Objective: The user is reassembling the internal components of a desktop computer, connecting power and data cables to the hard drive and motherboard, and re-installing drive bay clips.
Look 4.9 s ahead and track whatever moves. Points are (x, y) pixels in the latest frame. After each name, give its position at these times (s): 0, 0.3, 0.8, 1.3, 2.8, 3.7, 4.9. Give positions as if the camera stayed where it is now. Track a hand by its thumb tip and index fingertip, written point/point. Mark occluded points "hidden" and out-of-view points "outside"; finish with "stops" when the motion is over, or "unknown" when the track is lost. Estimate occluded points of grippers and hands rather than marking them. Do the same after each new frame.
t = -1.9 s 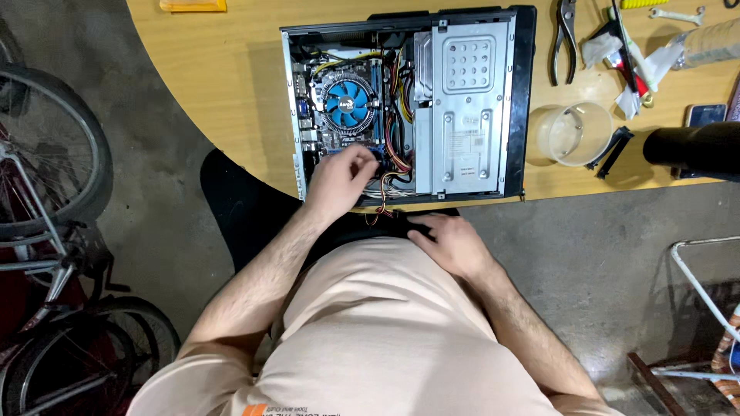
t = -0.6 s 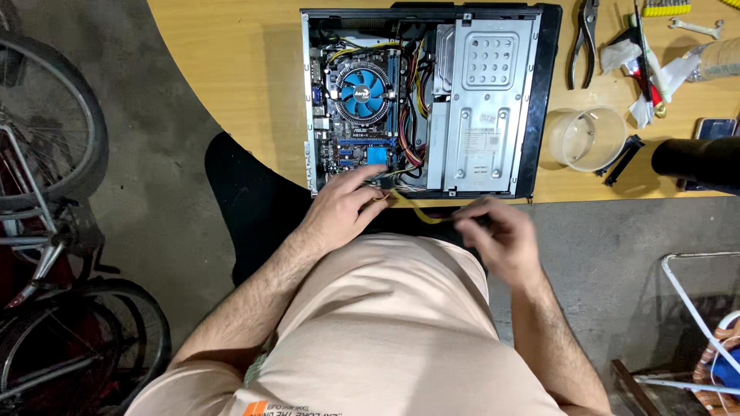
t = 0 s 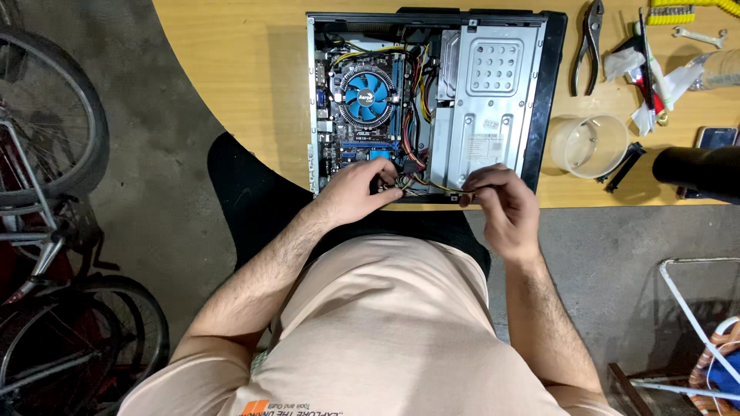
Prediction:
multicolored power cable bundle: (434, 185) (440, 179) (422, 172) (421, 162) (406, 155) (406, 148) (405, 147)
left hand: (399, 196)/(394, 179) (406, 190)/(403, 183) (415, 184)/(396, 166) (412, 176)/(392, 150) (398, 151)/(402, 135) (402, 159)/(415, 158) (403, 160)/(411, 151)
right hand: (481, 188)/(471, 186) (527, 178)/(511, 182) (464, 170)/(455, 180) (440, 169)/(444, 167) (410, 174)/(408, 158) (415, 160)/(417, 145) (411, 149)/(416, 145)

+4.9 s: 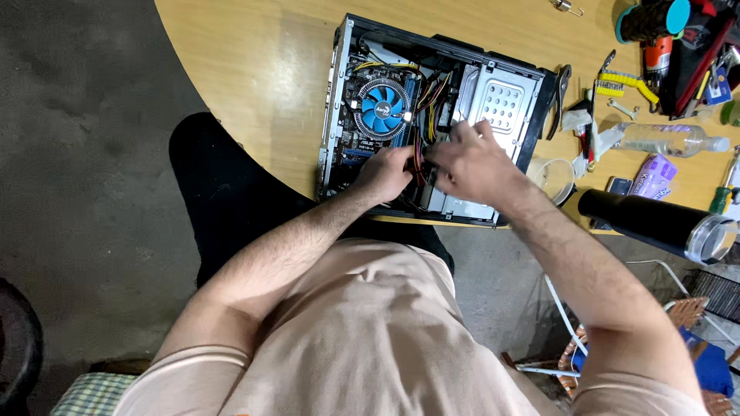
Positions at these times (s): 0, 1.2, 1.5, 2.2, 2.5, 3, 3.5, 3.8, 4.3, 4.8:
multicolored power cable bundle: (419, 164) (430, 149) (430, 153) (432, 150) (435, 146) (428, 148) (426, 149) (424, 156) (424, 163) (424, 163)
left hand: (410, 175)/(418, 168) (432, 152)/(428, 145) (432, 150)/(424, 142) (437, 153)/(436, 149) (435, 154)/(431, 149) (430, 149)/(433, 149) (428, 143)/(431, 143) (431, 144)/(433, 138) (430, 157)/(433, 146) (431, 159)/(433, 137)
right hand: (436, 170)/(438, 166) (441, 157)/(442, 147) (442, 155)/(443, 147) (444, 160)/(441, 142) (446, 159)/(448, 142) (450, 163)/(451, 154) stops

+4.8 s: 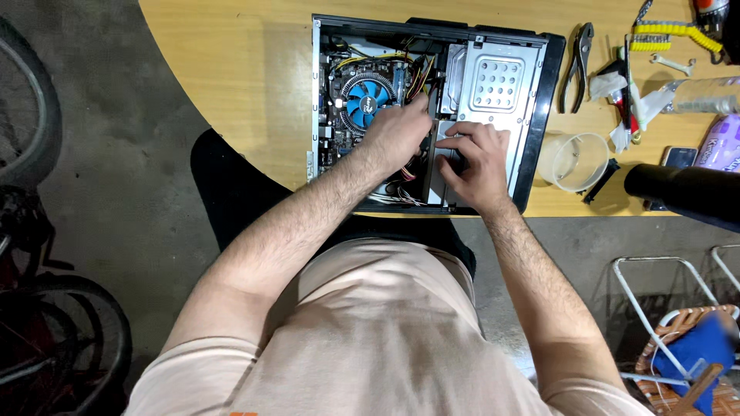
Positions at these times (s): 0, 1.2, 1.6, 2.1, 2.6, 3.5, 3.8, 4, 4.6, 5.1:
multicolored power cable bundle: (416, 156) (413, 156) (407, 156) (409, 154) (410, 155) (409, 155) (406, 160) (407, 165) (412, 174) (410, 175)
left hand: (423, 151)/(424, 127) (417, 136)/(430, 136) (419, 135)/(415, 144) (429, 137)/(425, 135) (431, 134)/(426, 134) (431, 135)/(428, 129) (423, 143)/(424, 143) (420, 143)/(419, 142) (434, 137)/(417, 145) (429, 157)/(416, 146)
right hand: (440, 156)/(436, 144) (443, 156)/(442, 150) (393, 198)/(410, 163) (379, 204)/(405, 154) (373, 204)/(400, 154) (373, 201)/(403, 156) (377, 204)/(409, 150) (388, 204)/(407, 153) (415, 193)/(412, 182) (413, 195)/(414, 186)

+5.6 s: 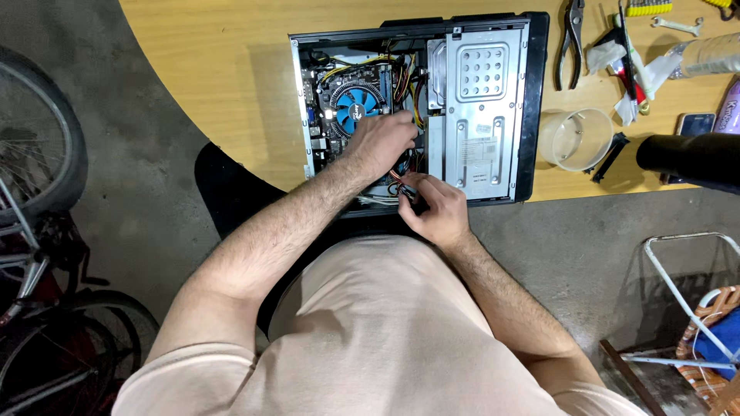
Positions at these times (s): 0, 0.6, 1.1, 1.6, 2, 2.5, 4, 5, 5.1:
black desktop computer case: (419, 113) (419, 113) (419, 113) (419, 113) (419, 113) (416, 117) (392, 100) (375, 106) (375, 109)
multicolored power cable bundle: (401, 173) (411, 166) (425, 159) (466, 160) (466, 160) (466, 160) (466, 160) hidden hidden
left hand: (423, 150)/(406, 143) (425, 149)/(405, 141) (424, 148)/(408, 142) (401, 132)/(399, 140) (413, 167)/(406, 134) (324, 147)/(304, 133) (201, 48)/(209, 36) (162, 134)/(192, 45) (186, 156)/(196, 66)
right hand: (399, 191)/(402, 185) (446, 157)/(458, 122) (441, 156)/(460, 111) (438, 171)/(461, 123) (431, 161)/(453, 115) (510, 151)/(547, 120) (564, 111)/(584, 53) (483, 149)/(491, 122) (477, 147)/(487, 132)

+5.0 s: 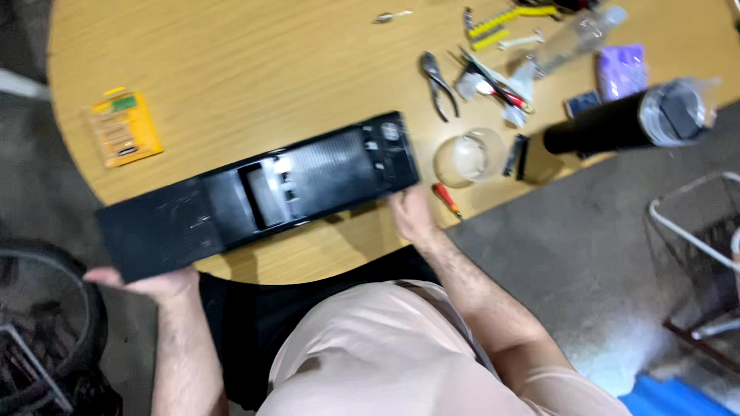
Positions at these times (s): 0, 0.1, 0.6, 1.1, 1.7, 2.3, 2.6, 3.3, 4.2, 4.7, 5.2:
black desktop computer case: (260, 196) (259, 199) (265, 190) (265, 190) (265, 190) (265, 190) (265, 190) (268, 192) (244, 209) (247, 205) (251, 203)
black ribbed plastic clip: (511, 156) (511, 156) (511, 156) (514, 154) (479, 208) (384, 251) (383, 270) (379, 259) (267, 206) (263, 196) (263, 195)
black ribbed plastic clip: (521, 158) (521, 158) (521, 158) (521, 159) (480, 222) (440, 238) (421, 255) (444, 218) (299, 174) (300, 171) (294, 176)
left hand: (90, 277)/(109, 204) (111, 287)/(112, 218) (363, 255)/(363, 254) (434, 250)/(428, 248) (481, 224)/(479, 209) (388, 254)/(407, 253) (384, 281)/(400, 278) (320, 233)/(237, 150) (276, 235)/(256, 212) (262, 235)/(272, 227) (278, 232)/(276, 225)
right hand: (391, 192)/(391, 168) (384, 191)/(392, 176) (467, 221)/(469, 229) (509, 181)/(518, 170) (484, 233)/(488, 227) (429, 261)/(429, 248) (399, 256)/(385, 244) (381, 248)/(383, 223) (273, 181)/(252, 168) (264, 194)/(256, 167) (270, 185)/(248, 165)

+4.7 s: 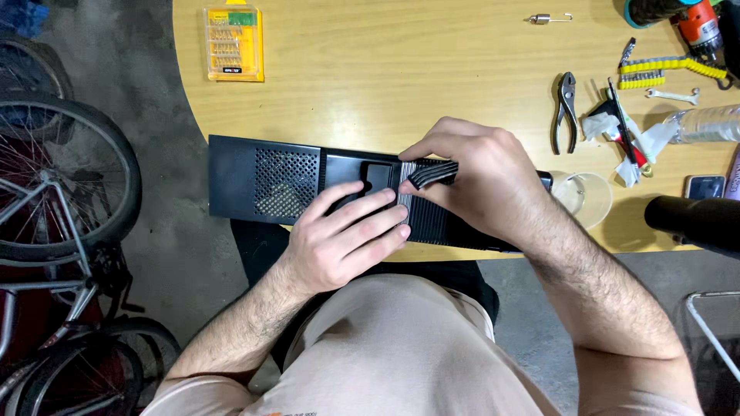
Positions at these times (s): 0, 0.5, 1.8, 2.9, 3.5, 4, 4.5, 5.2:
black desktop computer case: (379, 194) (383, 193) (390, 193) (396, 214) (369, 211) (378, 216) stops
black ribbed plastic clip: (405, 194) (412, 192) (406, 198) (432, 221) stops
black ribbed plastic clip: (435, 173) (432, 176) (503, 143) (484, 280) (497, 249) (489, 244) stops
left hand: (393, 236)/(406, 231) (404, 235)/(408, 229) (416, 240)/(407, 174) (473, 267)/(483, 227) (453, 272)/(459, 190) (488, 284)/(470, 265) (482, 283)/(488, 279) (480, 285)/(482, 281)
right hand: (399, 188)/(403, 158) (412, 183)/(399, 156) (457, 143)/(472, 109) (484, 304)/(480, 230) (491, 254)/(510, 211) (481, 238)/(495, 202) (483, 242)/(493, 204) (487, 241)/(495, 203)

